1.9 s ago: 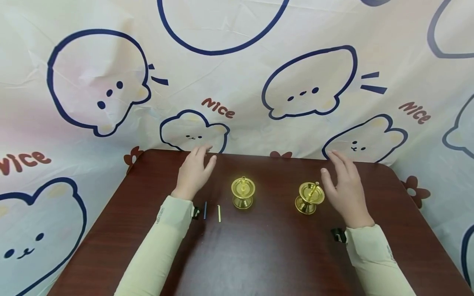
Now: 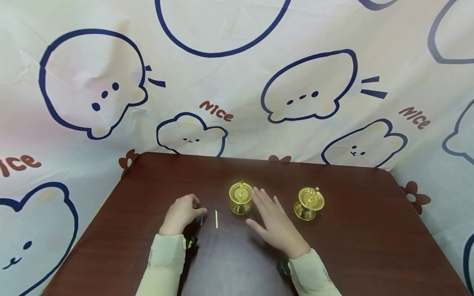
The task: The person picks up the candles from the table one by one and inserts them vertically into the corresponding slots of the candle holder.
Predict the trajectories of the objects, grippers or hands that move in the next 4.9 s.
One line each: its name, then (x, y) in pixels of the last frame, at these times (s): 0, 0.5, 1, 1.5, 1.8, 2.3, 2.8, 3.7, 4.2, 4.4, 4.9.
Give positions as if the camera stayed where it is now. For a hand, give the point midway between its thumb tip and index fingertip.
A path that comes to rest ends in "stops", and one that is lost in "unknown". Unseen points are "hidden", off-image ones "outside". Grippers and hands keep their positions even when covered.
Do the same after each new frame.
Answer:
thin blue candle: (202, 217) (202, 217) (202, 215) (202, 214) (201, 213) (202, 210) (202, 209) (203, 208) (204, 199) (206, 197) (213, 193)
left hand: (198, 210) (198, 213) (198, 213) (197, 213) (197, 214) (196, 213) (196, 211) (198, 204) (200, 194) (200, 191) (206, 187)

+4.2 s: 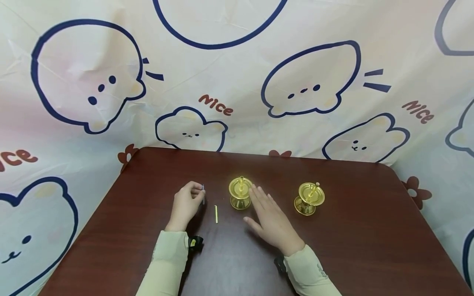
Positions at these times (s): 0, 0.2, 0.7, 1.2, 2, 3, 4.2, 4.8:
thin blue candle: (204, 195) (205, 192) (212, 189) (216, 188) (226, 185) (230, 174) (241, 174) (243, 175)
left hand: (199, 190) (200, 186) (206, 183) (209, 183) (220, 179) (225, 168) (236, 165) (237, 167)

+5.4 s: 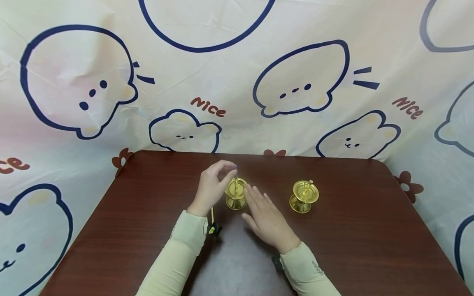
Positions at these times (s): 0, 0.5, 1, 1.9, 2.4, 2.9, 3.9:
left hand: (231, 169) (232, 172) (232, 172) (231, 173) (230, 173) (225, 173) (205, 182)
right hand: (238, 203) (238, 203) (238, 203) (238, 203) (238, 204) (238, 204) (254, 191)

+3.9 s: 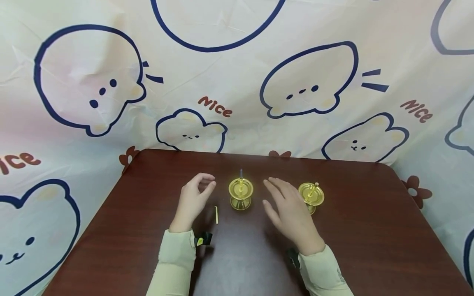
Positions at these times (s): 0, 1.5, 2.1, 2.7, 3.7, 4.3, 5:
left hand: (210, 182) (213, 206) (212, 210) (214, 210) (211, 212) (208, 213) (211, 209)
right hand: (260, 191) (307, 178) (315, 189) (313, 197) (308, 199) (309, 200) unknown

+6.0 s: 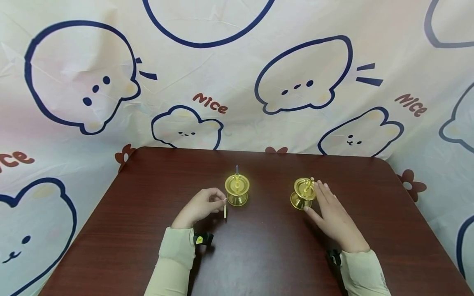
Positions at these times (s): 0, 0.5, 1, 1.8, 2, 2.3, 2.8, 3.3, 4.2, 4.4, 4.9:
thin yellow candle: (225, 210) (231, 207) (239, 204) (252, 206) (256, 207) (261, 205) (271, 197) (277, 189) (282, 179) (285, 178) (293, 175)
left hand: (221, 202) (227, 201) (234, 198) (246, 199) (251, 200) (257, 199) (266, 191) (272, 184) (277, 173) (280, 172) (288, 168)

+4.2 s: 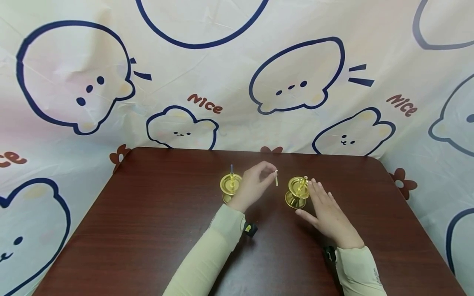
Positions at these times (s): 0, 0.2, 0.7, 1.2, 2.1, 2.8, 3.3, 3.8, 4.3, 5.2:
thin yellow candle: (276, 178) (279, 178) (287, 174) (296, 173) (306, 171) stops
left hand: (272, 173) (274, 172) (282, 168) (293, 167) (303, 165) (304, 166) stops

